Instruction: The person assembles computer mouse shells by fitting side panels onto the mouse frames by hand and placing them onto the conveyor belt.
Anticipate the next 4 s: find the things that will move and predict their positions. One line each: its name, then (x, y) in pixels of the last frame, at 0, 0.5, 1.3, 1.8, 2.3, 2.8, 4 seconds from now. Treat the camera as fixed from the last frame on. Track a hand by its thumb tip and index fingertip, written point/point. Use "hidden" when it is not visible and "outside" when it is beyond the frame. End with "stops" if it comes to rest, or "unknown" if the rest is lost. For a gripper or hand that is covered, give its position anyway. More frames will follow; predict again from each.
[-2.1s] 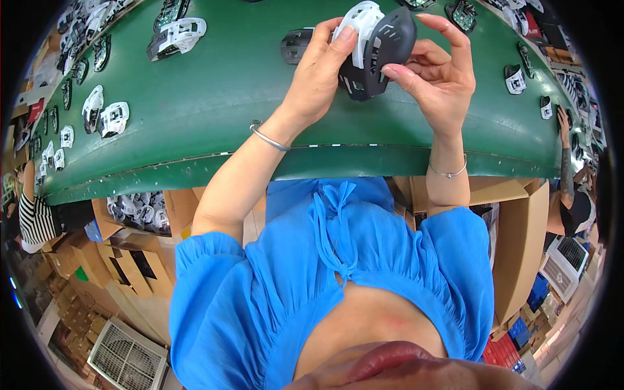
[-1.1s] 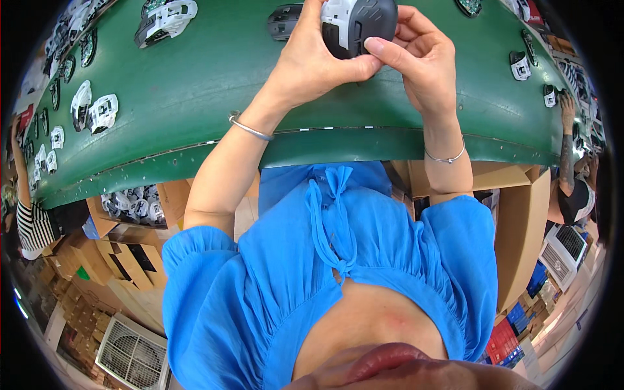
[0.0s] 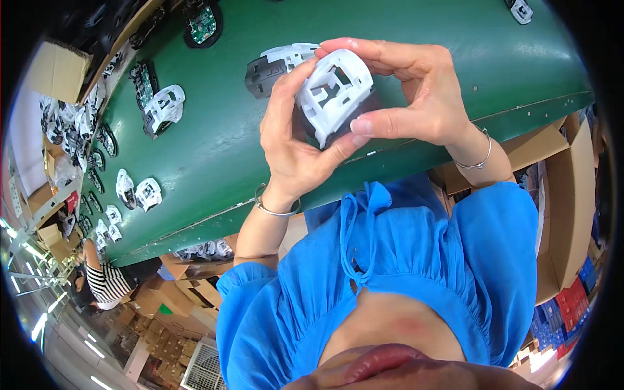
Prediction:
white and black mouse frame: (332, 96) (323, 102) (308, 124) (321, 134) (318, 129) (458, 101) (562, 56)
black mouse side panel: (355, 119) (339, 117) (320, 127) (328, 139) (326, 128) (430, 96) (545, 44)
left hand: (366, 131)/(313, 60) (351, 132)/(310, 74) (302, 157)/(279, 110) (304, 176)/(295, 117) (301, 158)/(301, 122) (306, 157)/(292, 96) (305, 102)/(299, 78)
right hand: (357, 118)/(336, 41) (353, 133)/(316, 65) (327, 111)/(316, 87) (337, 148)/(325, 102) (323, 138)/(317, 109) (446, 110)/(445, 59) (549, 49)/(565, 62)

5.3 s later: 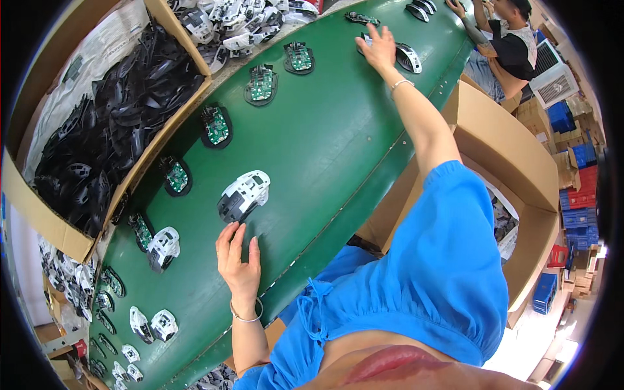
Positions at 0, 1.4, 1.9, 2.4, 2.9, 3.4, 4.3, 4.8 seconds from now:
white and black mouse frame: (244, 195) (253, 166) (201, 205) hidden hidden hidden hidden hidden
white and black mouse frame: (164, 249) (171, 237) (168, 342) outside hidden hidden hidden hidden
white and black mouse frame: (369, 44) (408, 48) stops
white mouse frame: (164, 325) (164, 325) (164, 325) (164, 315) (261, 321) hidden hidden hidden
bunch of black side panels: hidden hidden hidden hidden hidden hidden (453, 194) (424, 179)
left hand: (252, 239)/(244, 225) (177, 249)/(159, 225) (186, 346)/(157, 336) outside/(209, 389) (259, 310)/(255, 301) (283, 305)/(287, 301) (444, 188)/(445, 184) (406, 172)/(398, 179)
right hand: (358, 40)/(367, 26) (255, 193)/(228, 177) (199, 255)/(171, 233) (169, 315)/(142, 316) (254, 325)/(255, 329) (303, 320)/(285, 316) (462, 203)/(459, 198) (415, 159)/(423, 136)

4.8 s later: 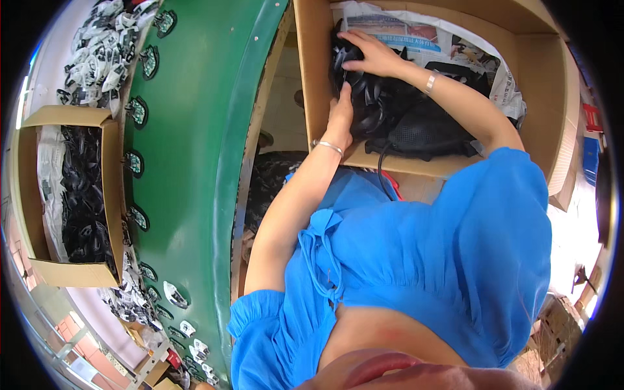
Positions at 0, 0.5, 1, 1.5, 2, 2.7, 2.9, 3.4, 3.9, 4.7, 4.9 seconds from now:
bunch of black side panels: (363, 86) (370, 69) (363, 74) (377, 52) (409, 20) (34, 174) (36, 202) (67, 167) (70, 186) (66, 211) (66, 211)
left hand: (343, 87)/(346, 96) (351, 59)/(340, 67) (368, 72)/(363, 73) (388, 48)/(368, 39) (416, 17)/outside (51, 114)/(47, 102) (38, 170)/(37, 159) (70, 150)/(62, 150) (74, 161)/(55, 162) (65, 177)/(57, 180) (66, 189)/(61, 197)
right hand: (345, 65)/(340, 33) (376, 68)/(394, 51) (365, 68)/(375, 57) (385, 46)/(391, 35) (420, 16)/outside (53, 102)/(35, 91) (38, 170)/(29, 155) (67, 146)/(58, 133) (74, 152)/(65, 136) (87, 147)/(78, 149) (101, 154)/(84, 171)

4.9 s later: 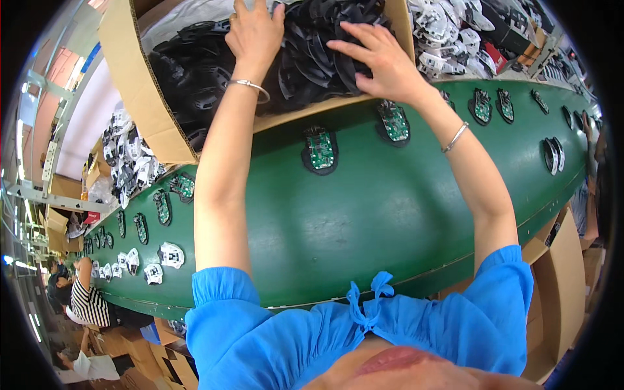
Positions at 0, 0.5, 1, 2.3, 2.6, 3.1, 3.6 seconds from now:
white and black mouse frame: (224, 240) (224, 240) (224, 240) (317, 230) (317, 236) (301, 246) (316, 221)
black mouse side panel: hidden hidden (352, 200) (388, 193) (350, 221) (324, 225) (338, 200)
left hand: (279, 7)/(258, 1) (143, 70)/(131, 57) (193, 194)/(173, 181) (322, 224)/(295, 206) (318, 217)/(304, 200) (299, 225)/(292, 207) (339, 242)/(310, 205)
right hand: (363, 68)/(334, 44) (353, 56)/(346, 48) (375, 198)/(373, 199) (388, 200)/(391, 195) (356, 222)/(357, 212) (324, 230)/(323, 210) (348, 201)/(340, 193)

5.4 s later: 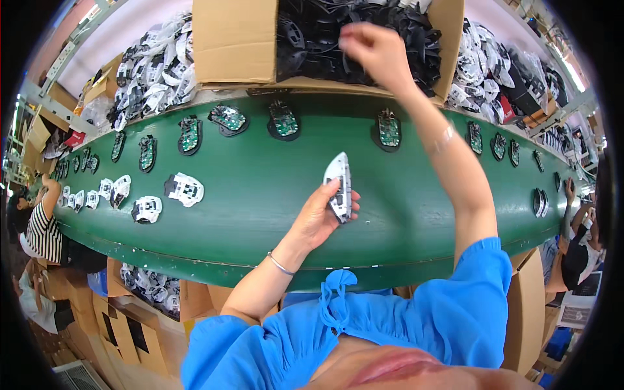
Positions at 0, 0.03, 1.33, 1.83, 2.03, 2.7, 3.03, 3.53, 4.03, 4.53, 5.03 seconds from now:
white and black mouse frame: (338, 187) (338, 187) (343, 198) (335, 198) (333, 203) (331, 196) (339, 196) (349, 206) (365, 222) (367, 231) (361, 236)
black mouse side panel: hidden hidden hidden hidden (328, 209) (329, 205) (329, 203) (332, 213) (334, 229) (335, 238) hidden
black mouse side panel: hidden hidden (363, 199) (355, 193) (355, 192) (344, 194) (351, 198) (360, 212) (372, 234) (369, 245) (364, 246)
left hand: (329, 180)/(346, 182) (332, 181)/(348, 183) (335, 174)/(356, 183) (341, 183)/(346, 182) (322, 173)/(350, 181) (356, 206)/(339, 168) (359, 211)/(343, 170) (361, 229)/(349, 181) (360, 249)/(358, 195) (355, 262)/(362, 215) (347, 257)/(349, 218)
right hand: (345, 56)/(343, 42) (338, 24)/(340, 17) (381, 168)/(378, 171) (366, 181)/(369, 181) (369, 176)/(372, 180) (354, 193)/(369, 200) (359, 204)/(369, 210) (364, 218)/(376, 226) (368, 240)/(369, 192) (369, 250)/(360, 213) (365, 253)/(368, 214)

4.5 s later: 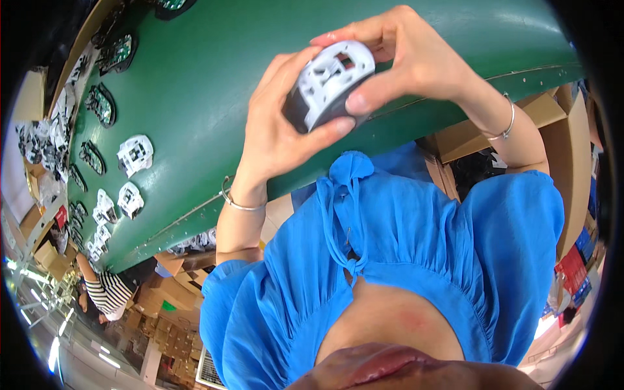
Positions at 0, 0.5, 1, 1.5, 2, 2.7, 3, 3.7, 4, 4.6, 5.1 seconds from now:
white and black mouse frame: (330, 83) (324, 97) (330, 83) (516, 15) (546, 38) stops
white and black mouse frame: (136, 154) (136, 154) (136, 154) (136, 154) (136, 154) (238, 57) (240, 42) (259, 57) (259, 64) (263, 48) (312, 70)
black mouse side panel: (346, 105) (337, 112) (343, 99) (515, 22) (543, 40) stops
black mouse side panel: outside outside outside outside outside (386, 24) (394, 16) (267, 49) (254, 53) (286, 37) (340, 82)
left hand: (346, 126)/(323, 52) (328, 123)/(305, 64) (315, 107)/(303, 55) (275, 107)/(235, 60) (178, 140)/(153, 138) (209, 80)/(236, 41) (262, 41)/(210, 62) (198, 49)/(263, 9) (226, 56)/(258, 26) (302, 92)/(269, 29) (335, 122)/(279, 41)
right hand: (354, 107)/(316, 51) (354, 108)/(332, 46) (348, 86)/(328, 43) (503, 19)/outside outside (384, 12)/(380, 4) outside (270, 47)/(293, 45) (261, 40)/(305, 44) (285, 67)/(293, 4) (341, 100)/(311, 16)

